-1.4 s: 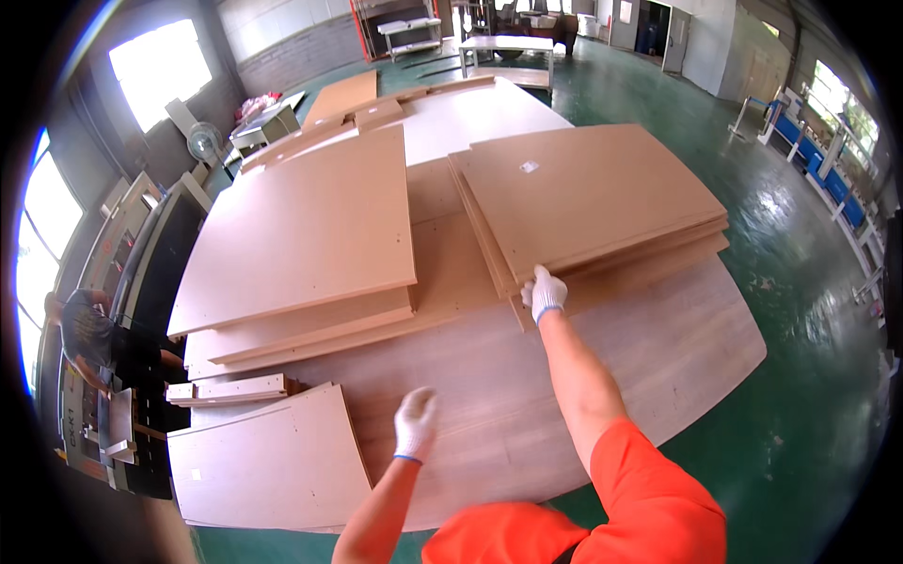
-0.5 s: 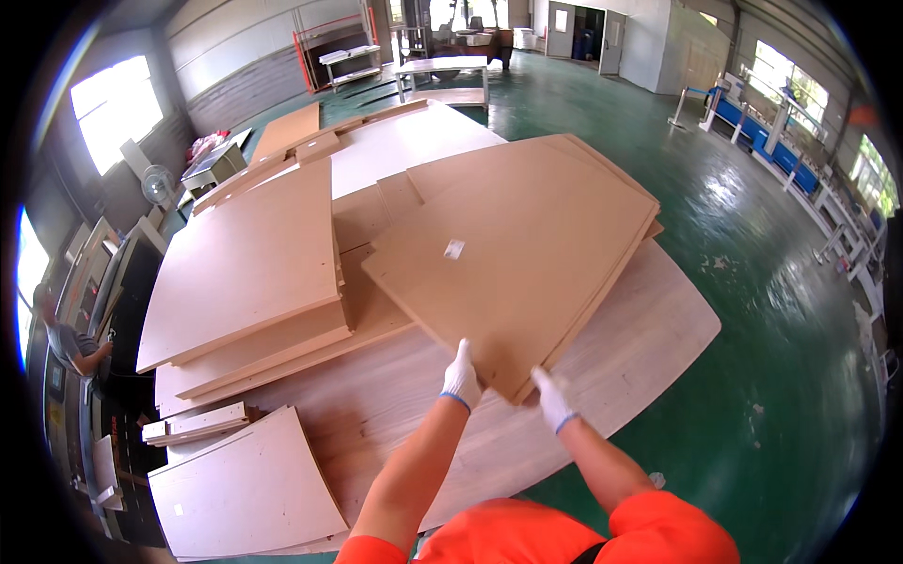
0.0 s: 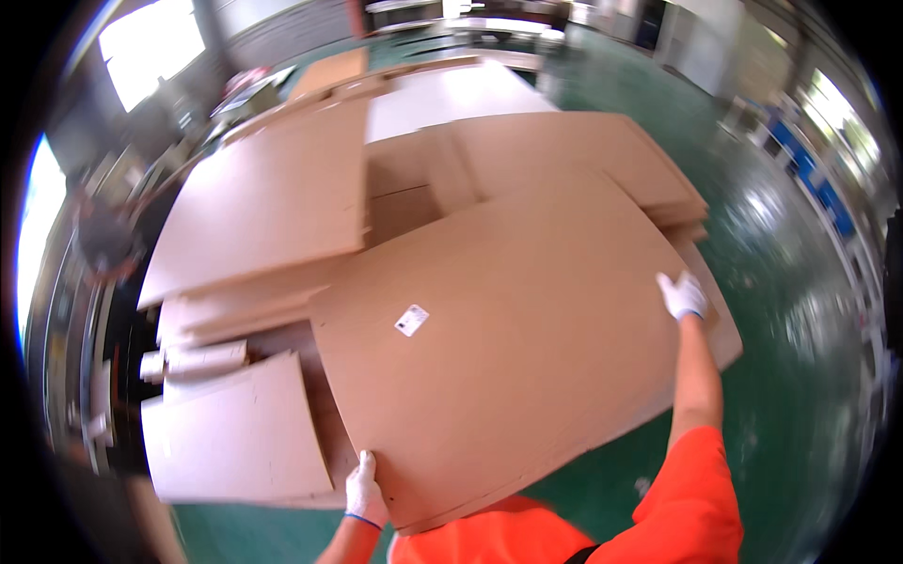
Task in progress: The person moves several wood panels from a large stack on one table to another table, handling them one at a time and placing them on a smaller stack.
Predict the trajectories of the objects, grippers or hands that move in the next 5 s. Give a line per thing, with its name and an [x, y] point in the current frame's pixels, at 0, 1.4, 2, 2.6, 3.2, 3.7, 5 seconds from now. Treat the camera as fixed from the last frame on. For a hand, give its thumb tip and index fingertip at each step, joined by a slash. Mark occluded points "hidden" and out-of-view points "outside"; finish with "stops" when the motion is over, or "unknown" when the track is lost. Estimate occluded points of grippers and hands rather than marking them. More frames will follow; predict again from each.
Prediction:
brown wood panels with white label: [501, 338] [250, 480] [246, 464] [234, 468] stops
smaller brown wood panel with white label: [578, 148] [578, 148] [578, 148] [578, 148] [552, 168] [564, 165] [570, 170]
left hand: [365, 448]/[384, 451] [241, 547]/[240, 561] [245, 540]/[258, 541] [313, 554]/[322, 552] [319, 554]/[330, 558] [323, 551]/[330, 560] [320, 549]/[325, 550]
right hand: [663, 276]/[686, 277] [378, 480]/[387, 490] [384, 479]/[394, 488] [486, 292]/[504, 277] [504, 228]/[513, 216] [568, 233]/[578, 244] [569, 242]/[560, 254]

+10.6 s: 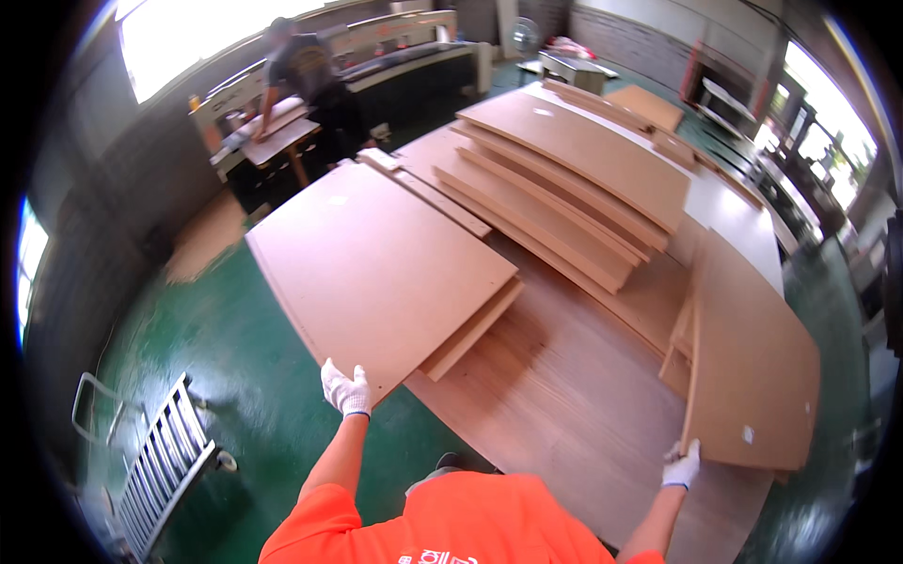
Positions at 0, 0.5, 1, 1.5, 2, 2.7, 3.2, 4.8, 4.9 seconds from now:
smaller brown wood panel with white label: [751, 360] [699, 405] [656, 404] [463, 401] [341, 390] [361, 311] [340, 273] [485, 245] [485, 245]
long brown wood panels with white label: hidden [751, 321] [751, 321] [751, 321] [751, 321] [751, 321] [751, 321] [743, 343] [742, 344]
left hand: [354, 369]/[333, 365] [591, 419]/[590, 425] [489, 396]/[487, 415] [304, 460]/[308, 485] [334, 500]/[357, 506] [324, 443]/[325, 444] [315, 344]/[300, 343] [554, 373]/[557, 353] [570, 373]/[574, 355]
right hand: [697, 437]/[684, 443] [578, 474]/[568, 473] [699, 491]/[690, 480] [584, 461]/[574, 452] [415, 435]/[416, 434] [497, 367]/[501, 375] [438, 343]/[471, 317] [661, 327]/[675, 326] [662, 329]/[677, 328]

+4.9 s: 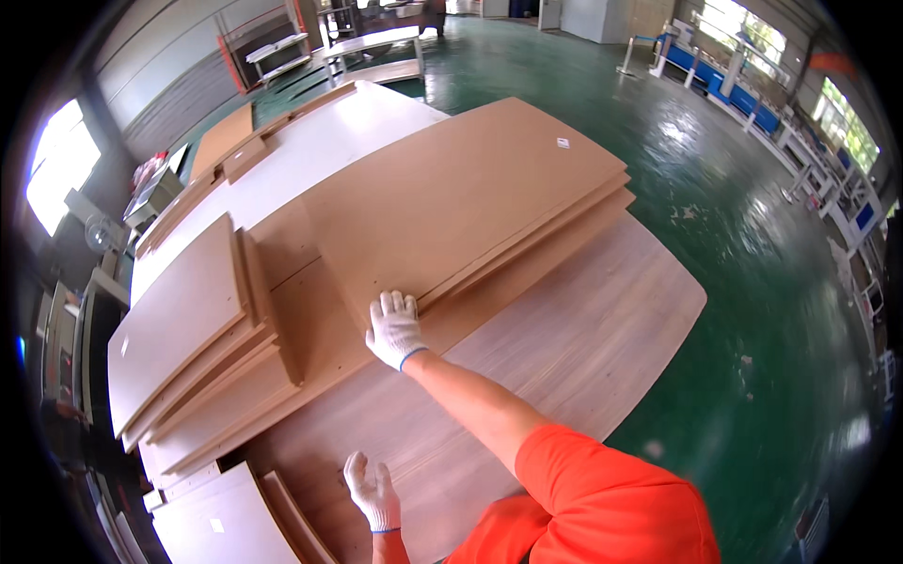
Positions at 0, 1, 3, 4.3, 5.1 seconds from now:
long brown wood panels with white label: [466, 195] [484, 286] outside outside [273, 560]
left hand: [374, 471]/[357, 458] [396, 389]/[373, 379] outside outside outside
right hand: [376, 330]/[384, 309] [577, 419]/[569, 417] [446, 535]/[463, 522] [396, 535]/[405, 518] [391, 308]/[390, 317]

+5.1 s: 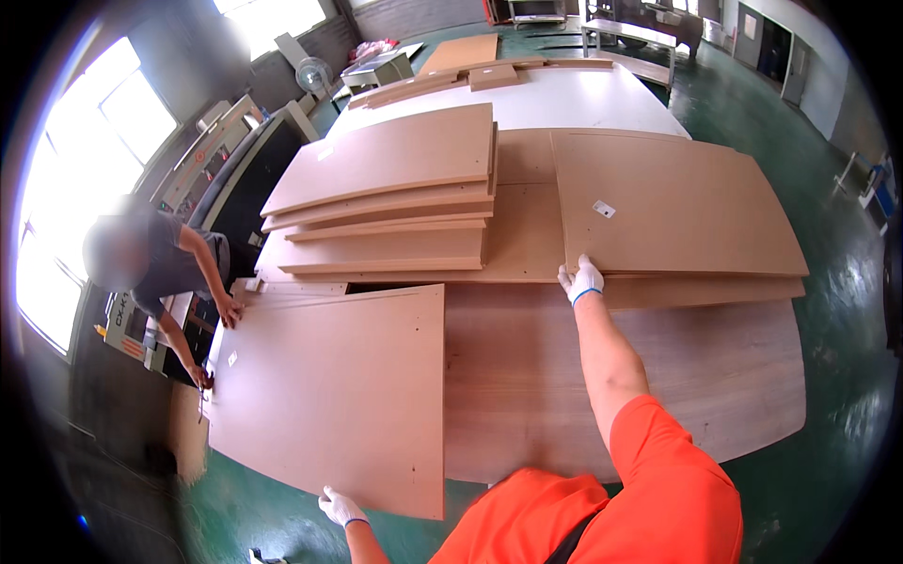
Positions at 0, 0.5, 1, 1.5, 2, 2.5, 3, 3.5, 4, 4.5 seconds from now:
long brown wood panels with white label: [332, 388] [292, 417] [292, 417] [292, 417] [292, 417] [292, 417] hidden hidden hidden hidden
long brown wood panels with white label: [677, 204] [679, 269] [691, 395] [650, 447] [523, 531] [370, 549] [310, 454] [282, 392] [287, 371] [287, 371]
brown wood panel with white label: hidden hidden [678, 189] [678, 189] [678, 189] [678, 189] [678, 189] [678, 189] [678, 189] [691, 203]
left hand: [322, 487]/[321, 490] [454, 350]/[445, 332] [579, 347]/[571, 362] [526, 448]/[517, 461] [416, 543]/[422, 546] outside [324, 526]/[341, 529] [292, 459]/[301, 463] [307, 481]/[323, 477] [434, 488]/[434, 494]
right hand: [585, 253]/[577, 261] [656, 412]/[647, 413] [738, 472]/[729, 467] [738, 468]/[728, 469] [675, 499]/[666, 498] [511, 478]/[525, 482] [457, 402]/[466, 388] [393, 390]/[401, 384] [526, 376]/[531, 377] [601, 262]/[617, 253]

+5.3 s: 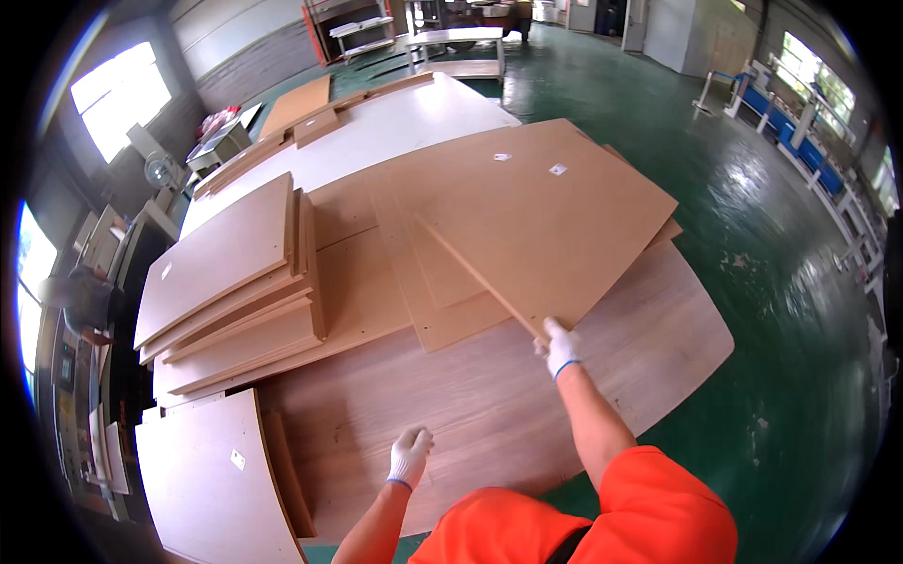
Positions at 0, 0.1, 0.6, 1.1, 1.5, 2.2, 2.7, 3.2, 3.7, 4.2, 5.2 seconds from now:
brown wood panel with white label: [550, 226] [545, 253] [478, 401] [433, 455] [344, 504] [197, 487] [198, 483] [189, 474] stops
brown wood panel with white label: [451, 190] [451, 190] [451, 190] [451, 190] [451, 190] [451, 190] [451, 190] [497, 208] [569, 211] [556, 347] [595, 511]
left hand: [425, 433]/[429, 435] [439, 411]/[445, 414] [352, 485]/[370, 492] [323, 544]/[342, 548] [265, 563]/outside [242, 536]/[226, 539] [247, 542]/[233, 543] [356, 501]/[332, 487] [373, 489]/[354, 475] [422, 430]/[398, 411] [478, 458]/[468, 463]
right hand: [547, 320]/[547, 326] [521, 360]/[518, 366] [627, 345]/[655, 333] [630, 387]/[627, 394] [501, 427]/[512, 427] [283, 513]/[273, 488] [432, 383]/[452, 366] [450, 308]/[460, 292] [584, 310]/[587, 316] [588, 478]/[585, 470] outside

